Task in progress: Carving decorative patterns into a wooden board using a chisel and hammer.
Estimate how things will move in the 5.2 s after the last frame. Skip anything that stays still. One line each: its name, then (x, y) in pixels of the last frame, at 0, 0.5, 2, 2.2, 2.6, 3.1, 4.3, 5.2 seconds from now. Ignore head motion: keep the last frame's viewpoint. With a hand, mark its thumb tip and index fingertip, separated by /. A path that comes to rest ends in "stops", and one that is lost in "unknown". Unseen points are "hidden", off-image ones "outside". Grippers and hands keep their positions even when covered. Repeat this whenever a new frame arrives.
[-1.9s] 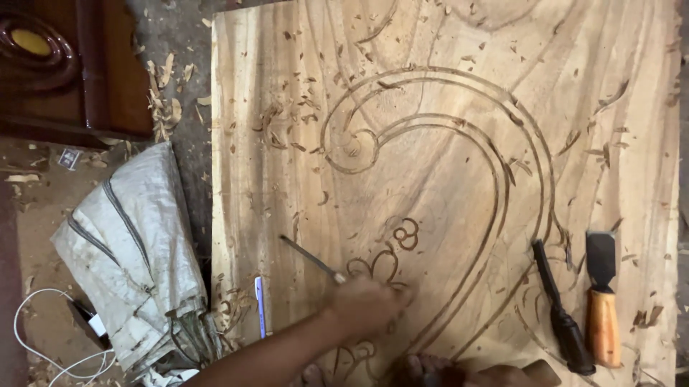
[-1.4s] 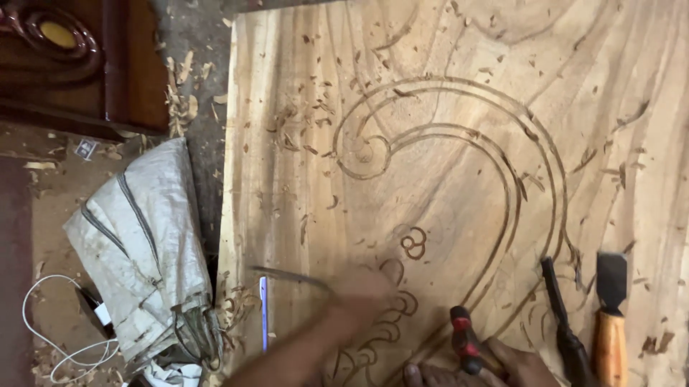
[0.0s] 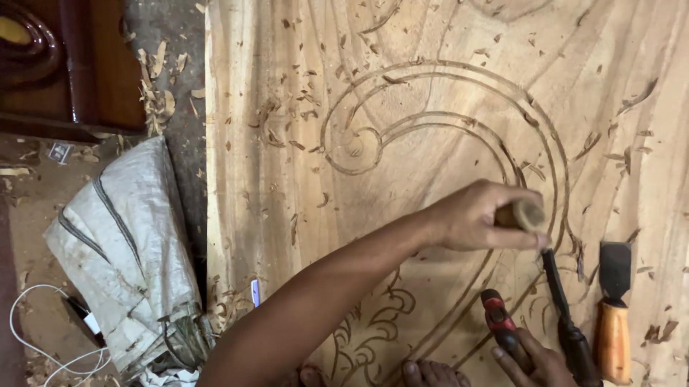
narrow chisel with wooden handle: (504, 217) (515, 313) (531, 225) (526, 216) (507, 189) (475, 170) (384, 161) (338, 173)
red and black ball-peen hammer: (519, 353) (554, 374) (625, 276) (598, 248) (619, 207) (557, 165) (432, 114) (358, 114)
left hand: (538, 247)/(527, 238) (520, 347)/(549, 341) (539, 245)/(560, 234) (533, 235)/(555, 225) (518, 199)/(534, 189) (488, 181)/(498, 160) (392, 146)/(388, 135) (341, 150)/(335, 141)
right hand: (497, 351)/(506, 330) (517, 352)/(535, 344) (610, 248)/(616, 255) (574, 247)/(584, 231) (576, 205)/(585, 213) (540, 174)/(546, 162) (443, 125)/(437, 120) (361, 121)/(360, 116)

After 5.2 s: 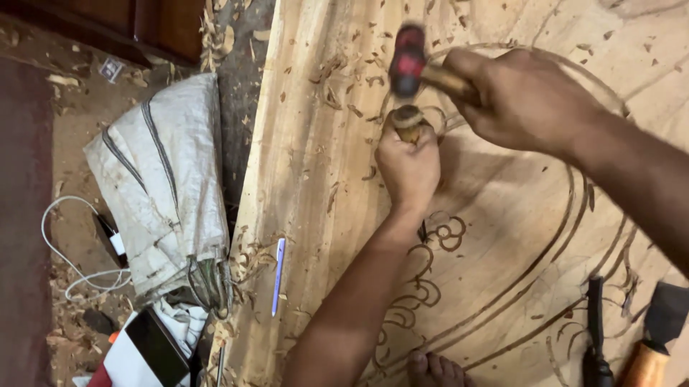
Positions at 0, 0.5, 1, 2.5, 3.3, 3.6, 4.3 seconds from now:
narrow chisel with wooden handle: (411, 151) (390, 181) (400, 200) hidden hidden hidden hidden
red and black ball-peen hammer: (463, 89) (448, 109) (458, 124) (369, 216) (361, 291) (366, 306) (385, 300)
left hand: (423, 126)/(418, 114) (393, 141)/(386, 130) (409, 164)/(411, 165) (347, 241)/(331, 234) (305, 363)/(325, 347) (291, 341)/(319, 329) (293, 346)/(314, 343)
right hand: (465, 99)/(463, 93) (440, 112)/(431, 113) (434, 132)/(429, 135) (354, 222)/(332, 231) (341, 316)/(319, 308) (355, 320)/(341, 318) (370, 342)/(360, 339)

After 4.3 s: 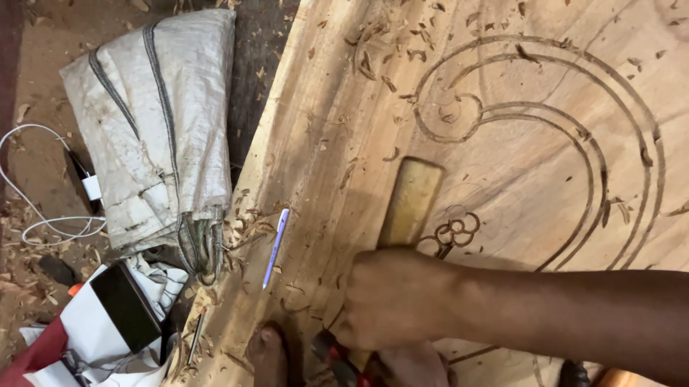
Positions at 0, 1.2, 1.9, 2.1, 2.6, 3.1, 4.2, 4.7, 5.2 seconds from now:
narrow chisel with wooden handle: hidden (385, 210) (445, 205) (477, 175) (406, 230) (412, 254) hidden hidden hidden
red and black ball-peen hammer: (385, 290) (500, 293) (500, 293) (502, 292) (513, 299) (533, 300) (461, 281) (416, 282) (390, 290)
left hand: (268, 328)/(288, 326) (423, 203)/(398, 200) (446, 158)/(444, 163) (513, 177)/(493, 183) (364, 237)/(377, 231) (383, 272)/(384, 285) unknown
right hand: (381, 333)/(368, 329) (472, 282)/(485, 241) (472, 310)/(461, 304) (499, 308)/(529, 276) (500, 299)/(521, 287) (517, 296)/(530, 278) (444, 383)/(466, 348) (371, 334)/(454, 317) (358, 345)/(385, 304)

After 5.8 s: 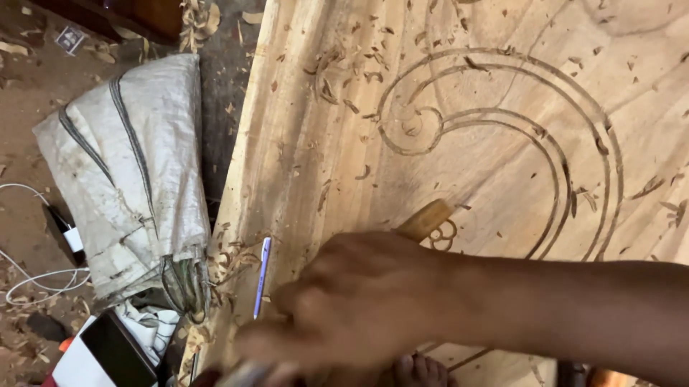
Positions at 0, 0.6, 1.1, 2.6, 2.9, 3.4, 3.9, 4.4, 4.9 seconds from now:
narrow chisel with wooden handle: hidden hidden hidden (396, 173) (411, 167) (432, 156) (457, 160) (481, 171) (497, 178)
red and black ball-peen hammer: (323, 306) (304, 265) (360, 201) (412, 100) (440, 82) (550, 83) (604, 103) (635, 159) outside
left hand: (302, 292)/(341, 296) (253, 227)/(300, 235) (318, 196)/(339, 194) (386, 124)/(386, 132) (413, 112)/(410, 126) (461, 106)/(448, 116) (502, 113)/(488, 122) (543, 138)/(534, 147) (569, 159)/(552, 161)
right hand: (251, 372)/(273, 337) (276, 291)/(270, 263) (316, 216)/(307, 205) (384, 116)/(399, 99) (423, 96)/(440, 86) (495, 71)/(516, 76) (565, 87)/(567, 104) (604, 116)/(605, 136) (659, 138)/(646, 151)

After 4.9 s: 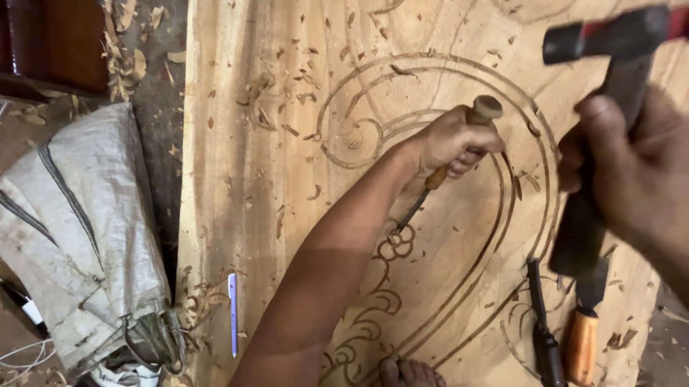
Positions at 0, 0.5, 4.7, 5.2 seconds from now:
narrow chisel with wooden handle: (439, 175) (430, 188) (439, 271) (445, 265)
red and black ball-peen hammer: (611, 134) (580, 195) hidden hidden
left hand: (499, 148)/(485, 151) (492, 168)/(474, 175) (484, 343)/(492, 323) (498, 312)/(506, 298)
right hand: (563, 123)/(558, 134) (555, 179)/(549, 185) unknown

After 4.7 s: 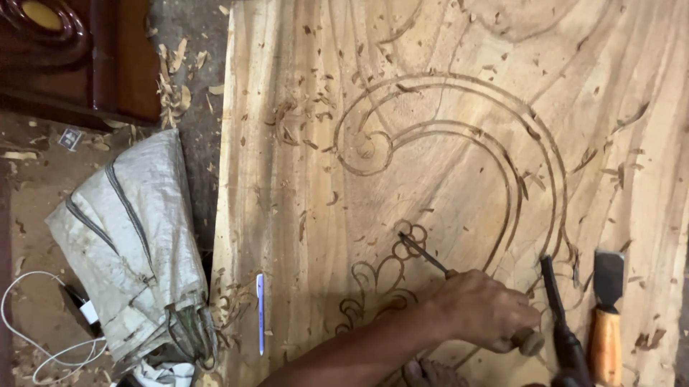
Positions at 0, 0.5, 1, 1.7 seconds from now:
narrow chisel with wooden handle: (458, 279) (464, 273) (465, 261) (468, 245)
red and black ball-peen hammer: hidden hidden (583, 353) (588, 317)
left hand: (510, 353)/(516, 331) (521, 320)/(528, 305) (538, 288)/(524, 283) (558, 253)/(532, 234)

